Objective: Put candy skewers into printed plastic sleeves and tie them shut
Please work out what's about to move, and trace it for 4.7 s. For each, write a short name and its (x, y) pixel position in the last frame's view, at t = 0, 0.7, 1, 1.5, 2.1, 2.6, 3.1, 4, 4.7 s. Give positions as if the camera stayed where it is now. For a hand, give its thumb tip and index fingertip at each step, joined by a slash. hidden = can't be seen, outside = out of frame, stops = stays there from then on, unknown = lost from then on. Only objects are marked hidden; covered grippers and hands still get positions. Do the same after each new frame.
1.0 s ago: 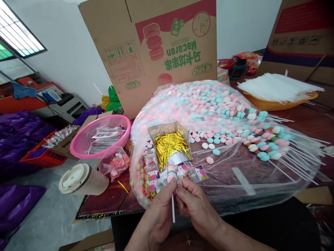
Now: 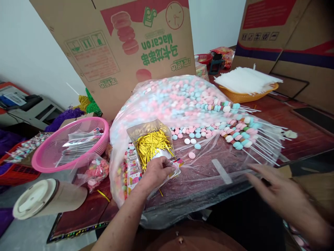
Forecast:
printed plastic sleeve: (167, 171) (169, 167) (163, 171) (160, 171) (160, 175) (163, 179) (169, 175) (170, 183) (174, 185)
pastel candy skewer: hidden hidden hidden hidden (202, 168) (201, 175) (197, 171) hidden hidden
left hand: (175, 168)/(173, 171) (175, 175)/(175, 180) (182, 179)/(176, 185) (155, 177)/(162, 172) (157, 180)/(162, 176) (164, 179)/(167, 180) (169, 172)/(165, 176) (170, 188)/(168, 182) (180, 195)/(176, 186)
right hand: (231, 173)/(228, 163) (179, 170)/(181, 175) (184, 162)/(193, 176) (262, 152)/(260, 158) (234, 167)/(219, 160) (235, 170)/(218, 165) (234, 174)/(216, 169) unknown

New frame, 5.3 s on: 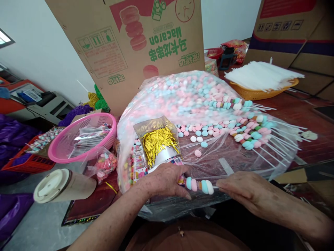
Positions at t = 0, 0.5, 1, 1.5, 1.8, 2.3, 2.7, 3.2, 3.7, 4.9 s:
printed plastic sleeve: (180, 181) (170, 172) (148, 162) (149, 161) (153, 169) (155, 171) (156, 173) (151, 166) (152, 165) (160, 212)
pastel candy skewer: (193, 185) (182, 178) (161, 170) (152, 163) (156, 170) (157, 171) (157, 174) (150, 166) (150, 163) (160, 214)
left hand: (191, 201)/(189, 182) (184, 171)/(182, 165) (150, 150)/(158, 156) (155, 157)/(163, 167) (150, 155)/(156, 153) (145, 153)/(152, 161) (139, 154)/(150, 162) (158, 157)/(164, 166) (177, 190)/(180, 184) (175, 187)/(176, 195)
right hand: (223, 188)/(219, 194) (205, 182)/(203, 191) (182, 187)/(181, 195) (180, 187)/(179, 195) (183, 182)/(185, 196) (192, 186)/(188, 189) (185, 194)/(192, 209) (176, 184)/(177, 194) (178, 180)/(179, 191) (169, 178)/(174, 187)

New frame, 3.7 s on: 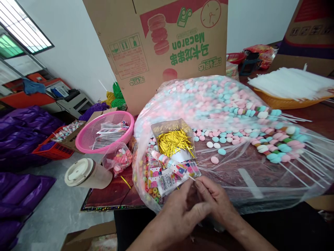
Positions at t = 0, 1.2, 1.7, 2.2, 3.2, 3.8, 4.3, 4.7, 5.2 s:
printed plastic sleeve: (170, 165) (177, 212) (167, 220) (167, 180) (152, 190) (161, 192) (166, 197) (170, 206) (174, 179)
pastel candy skewer: (167, 162) (177, 213) (167, 220) (161, 209) (152, 191) (161, 194) (166, 198) (170, 208) (174, 179)
gold twist tie: hidden hidden hidden hidden (172, 138) (160, 169) (170, 174) (174, 184) (169, 196)
left hand: (198, 192)/(200, 186) (194, 189)/(194, 198) (193, 198)/(186, 215) (168, 190)/(172, 191) (155, 170)/(158, 174) (164, 172)/(167, 175) (170, 177)/(174, 179) (173, 185)/(170, 167) (135, 162)/(158, 157)
right hand: (196, 182)/(196, 194) (187, 179)/(192, 189) (190, 199)/(179, 193) (173, 174)/(178, 186) (175, 139)/(175, 143) (164, 173)/(157, 163) (173, 178)/(168, 169) (172, 186)/(181, 195) (180, 190)/(179, 198)

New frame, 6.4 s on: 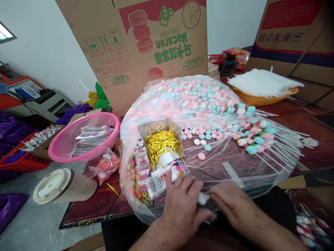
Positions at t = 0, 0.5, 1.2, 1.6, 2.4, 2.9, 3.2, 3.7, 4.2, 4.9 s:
printed plastic sleeve: (163, 181) (169, 177) (167, 175) (170, 163) (183, 168) (185, 167) (176, 164) (167, 172) (176, 176) (186, 183)
pastel candy skewer: hidden hidden hidden hidden hidden hidden hidden (205, 157) (204, 173) (187, 183)
left hand: (203, 200)/(200, 186) (170, 167)/(169, 167) (166, 168)/(167, 170) (173, 168)/(172, 162) (186, 178)/(183, 173) (187, 174)/(189, 175) (170, 167)/(173, 165) (160, 171)/(166, 169) (170, 174)/(172, 179) (202, 200)/(192, 182)
right hand: (215, 196)/(216, 204) (249, 179)/(245, 176) (187, 160)/(186, 156) (183, 162)/(181, 164) (198, 171)/(203, 179) (210, 142)/(216, 156) unknown

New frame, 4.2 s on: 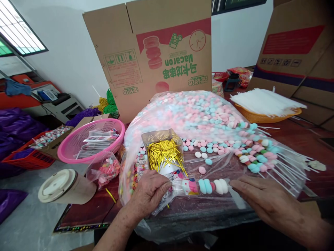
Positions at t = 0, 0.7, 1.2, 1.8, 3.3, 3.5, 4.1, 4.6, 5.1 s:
printed plastic sleeve: (175, 187) (184, 196) (172, 197) (168, 208) (143, 212) (150, 207) (154, 215) (152, 235) (163, 206)
pastel candy skewer: (202, 187) (185, 196) (168, 198) (167, 213) (143, 214) (150, 209) (153, 217) (152, 238) (162, 208)
gold twist tie: hidden hidden hidden hidden (173, 161) (163, 172) (156, 188) (160, 205) (164, 193)
left hand: (169, 184)/(171, 189) (199, 216)/(191, 196) (178, 201)/(179, 178) (170, 198)/(172, 213) (150, 188)/(152, 193) (156, 183)/(158, 187) (158, 190)/(163, 193) (157, 206)/(168, 200) (164, 192)/(163, 198)
right hand: (243, 190)/(225, 187) (203, 197)/(199, 199) (197, 193)/(195, 201) (173, 202)/(178, 215) (175, 164)/(174, 168) (167, 172)/(168, 176) (159, 192)/(159, 197) (160, 207)/(156, 217) (166, 197)/(167, 206)

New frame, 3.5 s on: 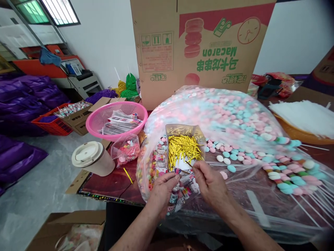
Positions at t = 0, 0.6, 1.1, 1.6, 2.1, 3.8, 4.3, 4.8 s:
printed plastic sleeve: (173, 195) (176, 204) (181, 224) (186, 198) (182, 204) hidden hidden hidden
pastel candy skewer: (172, 197) (176, 206) (181, 226) (186, 200) (182, 206) hidden hidden hidden
gold twist tie: (189, 165) (180, 179) (189, 197) (188, 186) (187, 183) hidden hidden hidden
left hand: (181, 175)/(180, 178) (184, 182)/(187, 185) (190, 198)/(195, 194) (190, 185)/(186, 190) (190, 184)/(188, 192) (201, 179)/(197, 179) (196, 169)/(195, 166) (205, 172)/(208, 164)
right hand: (195, 167)/(194, 171) (182, 183)/(181, 189) (190, 200)/(185, 208) (190, 190)/(189, 199) (192, 190)/(189, 195) unknown

